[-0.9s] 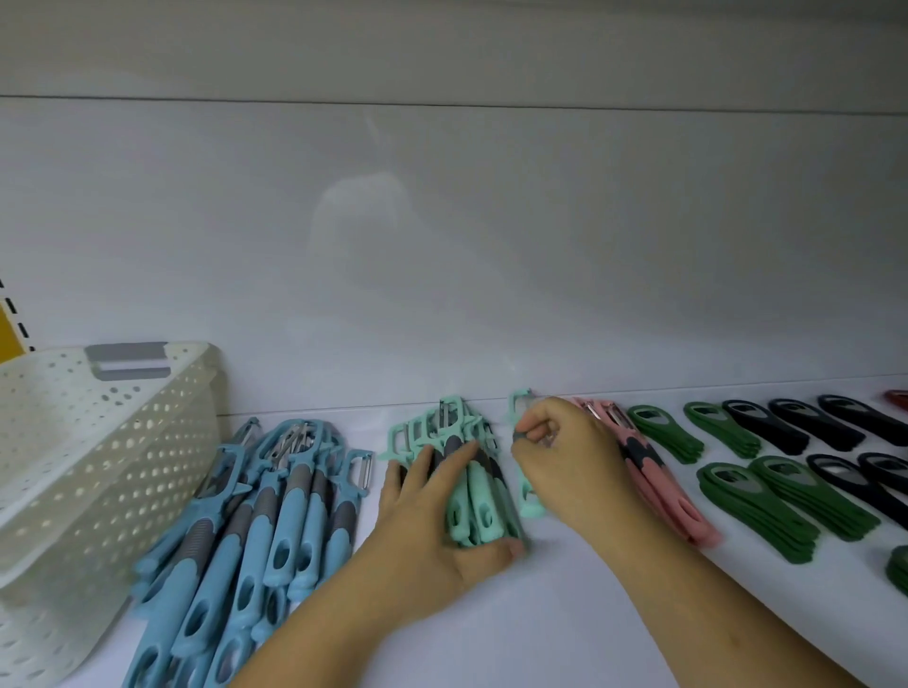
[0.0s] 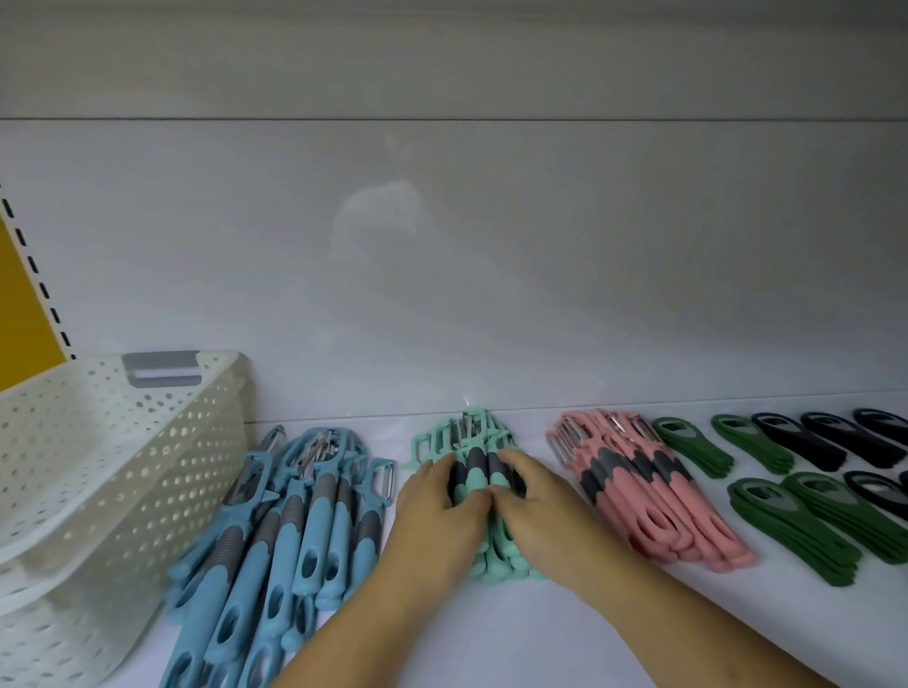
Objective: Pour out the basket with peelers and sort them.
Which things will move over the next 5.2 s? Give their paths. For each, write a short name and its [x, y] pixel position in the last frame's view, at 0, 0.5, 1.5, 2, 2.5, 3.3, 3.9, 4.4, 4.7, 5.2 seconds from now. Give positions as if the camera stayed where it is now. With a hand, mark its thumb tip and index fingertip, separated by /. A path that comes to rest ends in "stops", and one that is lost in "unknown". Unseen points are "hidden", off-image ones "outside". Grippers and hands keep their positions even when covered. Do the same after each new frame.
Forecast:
bunch of mint green peelers: [475, 489] [492, 492] [500, 497] stops
bunch of blue peelers: [277, 546] [277, 546] [287, 535] [294, 540] [315, 498] [315, 502] [312, 505] [311, 498] [308, 499] [291, 517]
blue peeler: [367, 531] [367, 531] [362, 539] [385, 508] [386, 485] [373, 487] [385, 500] [404, 486] [394, 485] [343, 456]
left hand: [494, 488]/[503, 473] [474, 514]/[505, 476] [328, 596]/[253, 485] outside/[287, 495] [355, 597]/[288, 448] [374, 592]/[379, 483] [354, 601]/[372, 488] [351, 591]/[363, 510] [347, 574]/[352, 481] [314, 531]/[289, 428]
right hand: [492, 478]/[478, 450] [502, 477]/[497, 447] [303, 565]/[314, 499] [315, 521]/[333, 475] [316, 513]/[322, 495] [366, 492]/[349, 448] [378, 526]/[373, 502] [368, 531]/[377, 493] [362, 511]/[364, 527] [338, 471]/[328, 447]

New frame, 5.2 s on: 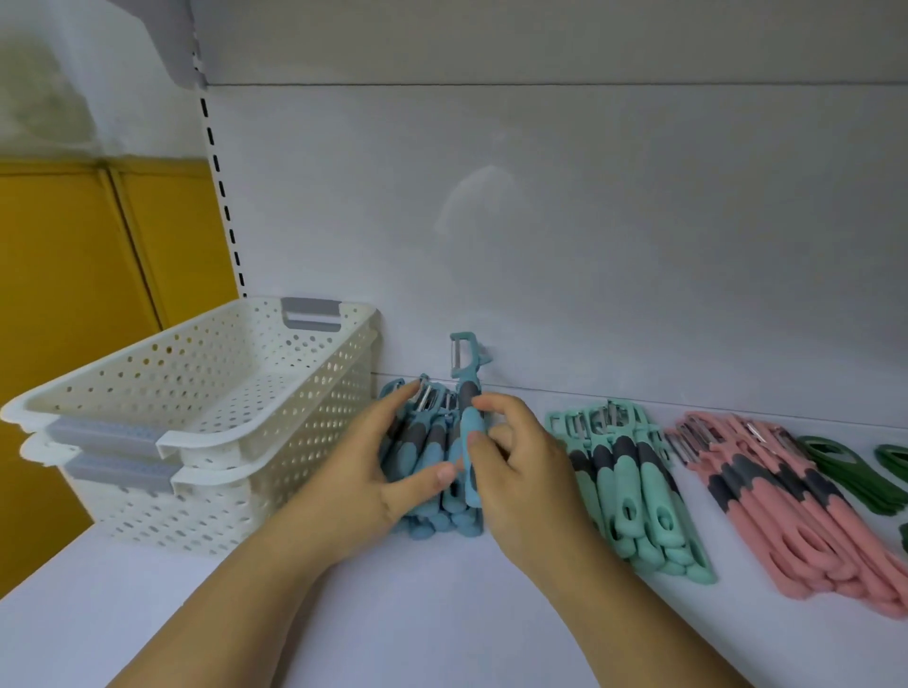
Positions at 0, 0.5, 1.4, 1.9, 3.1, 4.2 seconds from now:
bunch of blue peelers: [428, 458] [420, 459] [432, 454] [436, 456] [443, 456] [445, 451]
blue peeler: [470, 414] [451, 425] [463, 450] [470, 449] hidden hidden
left hand: [458, 473]/[428, 379] [443, 440]/[442, 406] [435, 429]/[422, 401] [459, 448]/[448, 411] [451, 547]/[442, 411] [485, 547]/[468, 421]
right hand: [472, 425]/[463, 402] [437, 436]/[439, 397] [431, 469]/[436, 448] [429, 466]/[440, 416] [432, 534]/[431, 446] [452, 469]/[458, 425]

